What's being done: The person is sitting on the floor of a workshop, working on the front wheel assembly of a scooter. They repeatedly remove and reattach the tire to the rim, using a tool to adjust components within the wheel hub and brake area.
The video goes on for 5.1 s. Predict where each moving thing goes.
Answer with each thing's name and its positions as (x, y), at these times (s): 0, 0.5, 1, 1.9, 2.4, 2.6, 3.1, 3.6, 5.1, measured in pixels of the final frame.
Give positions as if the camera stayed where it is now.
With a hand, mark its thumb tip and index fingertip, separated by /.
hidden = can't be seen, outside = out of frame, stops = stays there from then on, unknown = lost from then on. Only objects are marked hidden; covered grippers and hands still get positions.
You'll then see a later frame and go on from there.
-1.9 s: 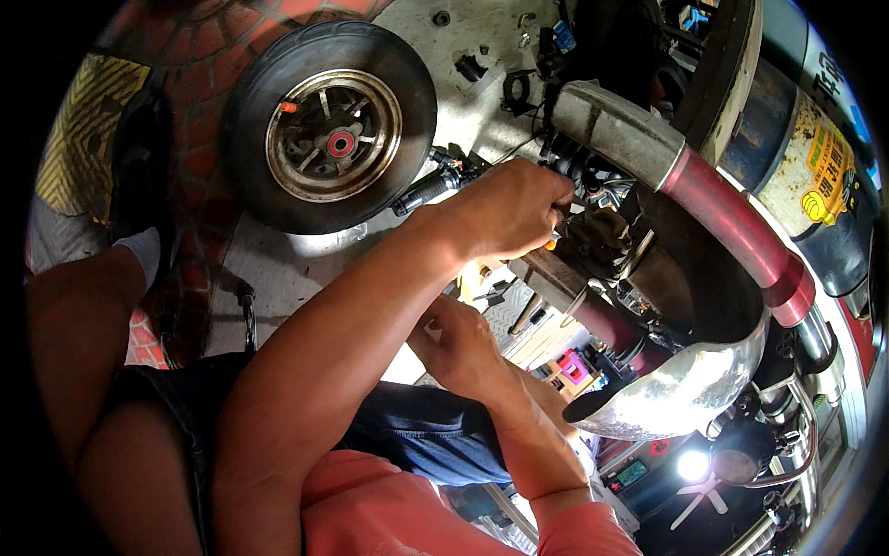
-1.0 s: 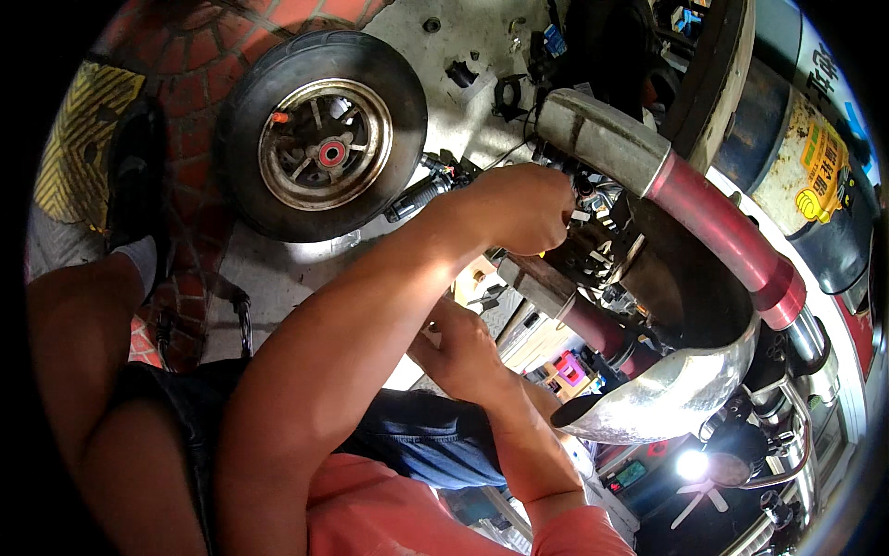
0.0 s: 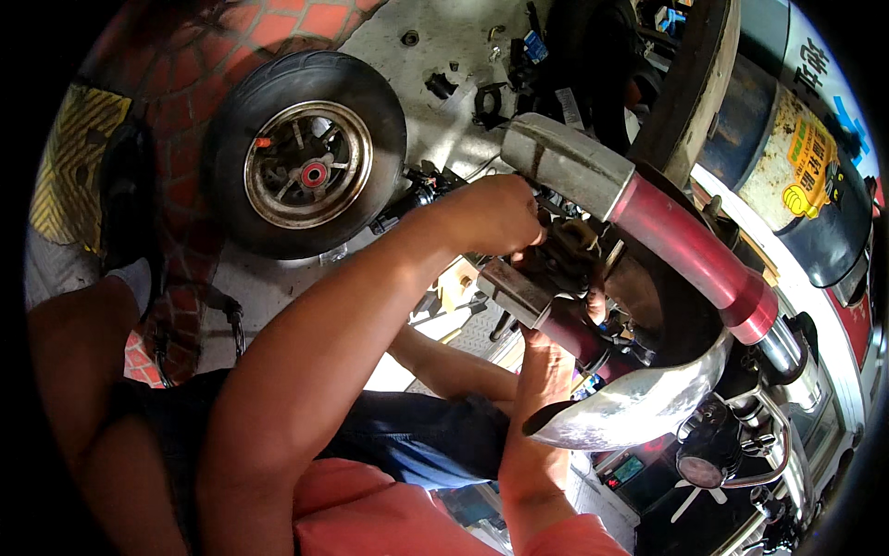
small metal hand tool: (554, 219) (549, 212) (544, 211) (532, 237) (530, 235) (532, 236) (521, 212) (523, 215) hidden
left hand: (537, 237)/(517, 235) (552, 233)/(529, 243) (535, 229)/(518, 237) (530, 227)/(520, 241) (535, 222)/(525, 236) (535, 226)/(525, 237) (530, 227)/(539, 224) stops

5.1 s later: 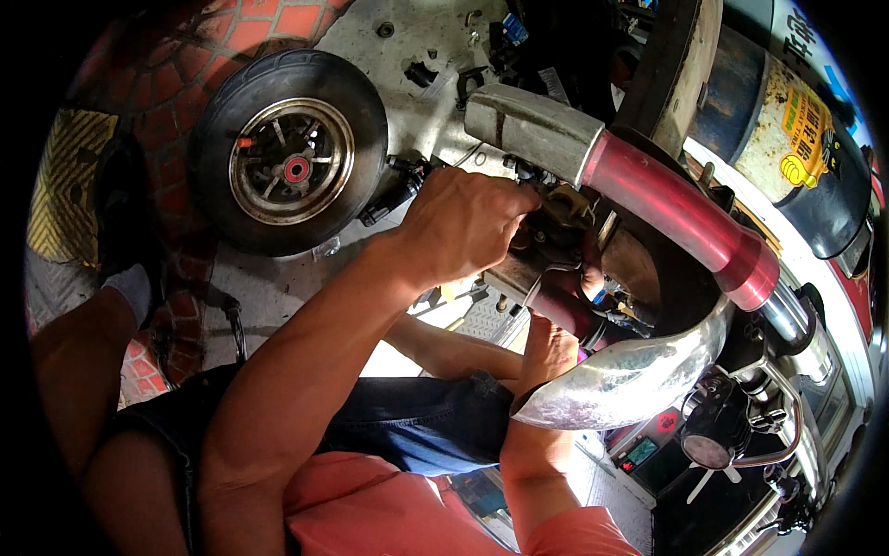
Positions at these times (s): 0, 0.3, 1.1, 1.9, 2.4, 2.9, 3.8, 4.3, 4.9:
small metal hand tool: hidden hidden hidden (528, 201) (482, 180) (520, 205) (517, 206) (504, 190) (512, 198)
left hand: (518, 215)/(523, 205) (511, 217)/(523, 205) (506, 228)/(514, 221) (510, 212)/(523, 206) (472, 183)/(489, 173) (512, 207)/(514, 211) (527, 228)/(520, 209) (508, 199)/(510, 199) (509, 205)/(511, 206)
right hand: (598, 241)/(566, 202) (593, 237)/(555, 204) (573, 236)/(582, 203) (564, 244)/(565, 221) (561, 239)/(563, 214) (553, 252)/(565, 223) (555, 254)/(565, 222) (561, 245)/(564, 208) (552, 261)/(566, 221)

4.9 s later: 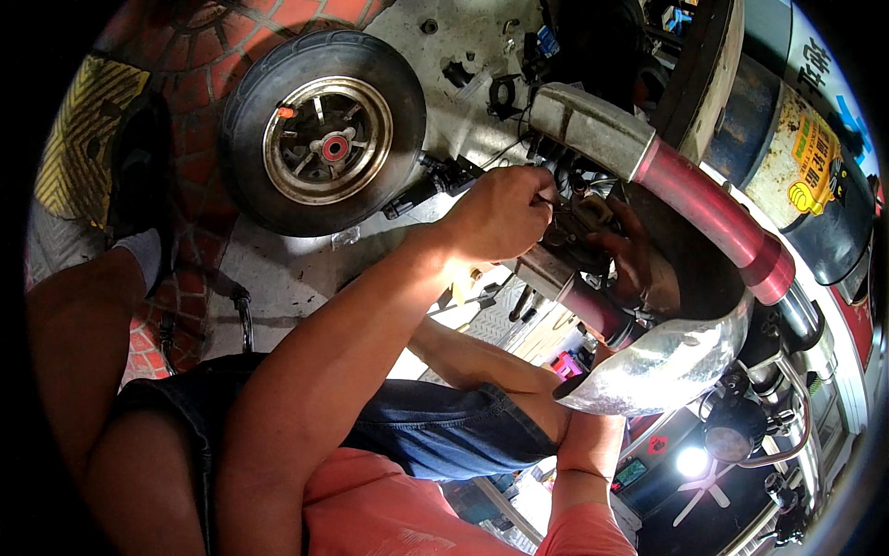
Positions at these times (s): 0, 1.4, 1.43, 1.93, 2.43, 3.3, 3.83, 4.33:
small metal hand tool: (545, 200) (567, 210) (567, 208) (565, 207) (567, 211) (568, 211) (554, 198) (549, 201)
left hand: (542, 206)/(543, 209) (551, 210)/(559, 209) (552, 211)/(559, 210) (548, 210)/(555, 211) (549, 212)/(559, 210) (563, 220)/(548, 216) (559, 208)/(543, 209) (546, 210)/(542, 209)
right hand: (574, 267)/(591, 229) (591, 249)/(588, 232) (590, 249)/(588, 232) (584, 252)/(590, 231) (588, 254)/(598, 221) (578, 258)/(588, 230) (590, 248)/(588, 231) (596, 248)/(589, 230)

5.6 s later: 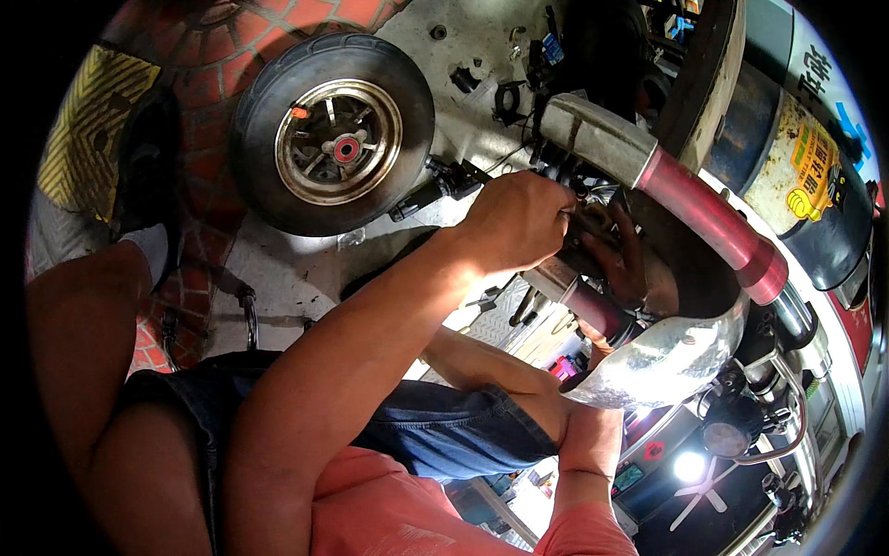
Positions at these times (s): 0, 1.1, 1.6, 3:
small metal hand tool: (571, 213) (552, 201) (559, 202) (545, 192)
left hand: (562, 219)/(559, 214) (550, 208)/(547, 210) (549, 193)/(549, 196) (544, 199)/(546, 196)

